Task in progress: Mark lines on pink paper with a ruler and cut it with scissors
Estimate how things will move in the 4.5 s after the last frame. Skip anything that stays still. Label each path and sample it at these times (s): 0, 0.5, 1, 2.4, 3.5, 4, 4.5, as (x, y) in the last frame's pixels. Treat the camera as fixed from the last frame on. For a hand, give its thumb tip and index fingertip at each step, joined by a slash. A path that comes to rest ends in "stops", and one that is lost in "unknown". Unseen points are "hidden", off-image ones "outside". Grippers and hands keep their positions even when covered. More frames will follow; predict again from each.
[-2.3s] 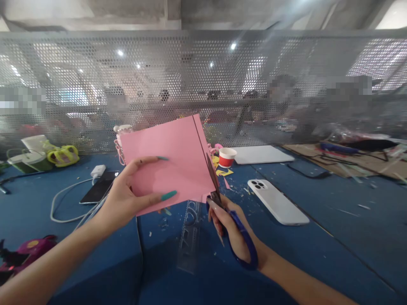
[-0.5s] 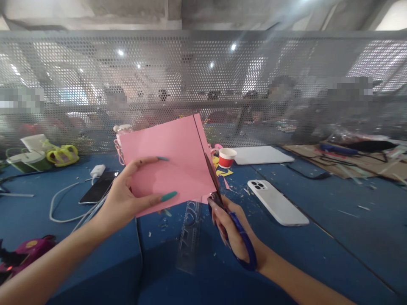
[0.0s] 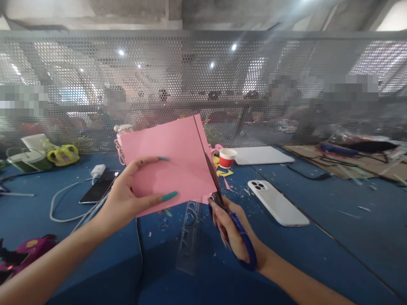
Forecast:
pink paper sheet with a drawn line: (170, 164) (173, 166) (173, 166) (173, 166) (176, 171) stops
left hand: (166, 191)/(159, 160) (169, 193)/(162, 164) (169, 194)/(163, 164) (170, 194)/(163, 164) (172, 198)/(165, 167) stops

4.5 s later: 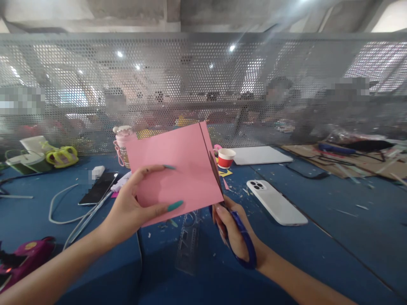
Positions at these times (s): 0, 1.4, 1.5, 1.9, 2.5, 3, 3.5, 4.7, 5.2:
pink paper sheet with a drawn line: (176, 171) (178, 176) (179, 176) (181, 177) (180, 176) (180, 177) (180, 177) (182, 180) (182, 180)
left hand: (173, 200)/(166, 169) (174, 203)/(168, 171) (175, 204)/(169, 172) (177, 207)/(170, 173) (176, 207)/(170, 173) (176, 208)/(170, 173) (177, 208)/(170, 174) (180, 210)/(173, 177) (181, 210)/(174, 177)

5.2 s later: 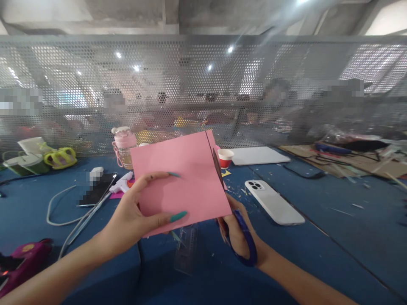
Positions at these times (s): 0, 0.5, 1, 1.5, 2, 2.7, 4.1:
left hand: (179, 210)/(172, 178) (179, 211)/(172, 178) (179, 212)/(172, 177) (179, 214)/(172, 179) stops
right hand: (214, 204)/(216, 216) (214, 204)/(216, 215) (218, 205)/(218, 219) (223, 204)/(215, 213) (217, 201)/(216, 209) (216, 204)/(219, 212) (218, 205)/(210, 203)

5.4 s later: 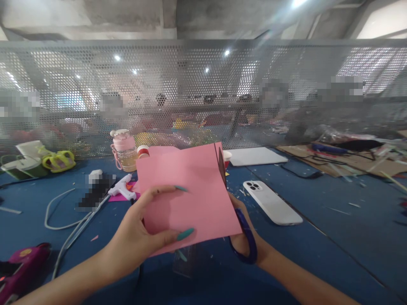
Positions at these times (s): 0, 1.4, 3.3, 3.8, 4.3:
pink paper sheet with a drawn line: (186, 195) (187, 198) (189, 201) (189, 202) (191, 205)
left hand: (183, 227)/(178, 190) (185, 231)/(181, 195) (187, 234)/(183, 197) (188, 234)/(184, 198) (192, 236)/(184, 203)
right hand: (229, 212)/(212, 205) (222, 215)/(212, 204) (220, 221)/(211, 210) (224, 227)/(211, 204) (215, 198)/(210, 198)

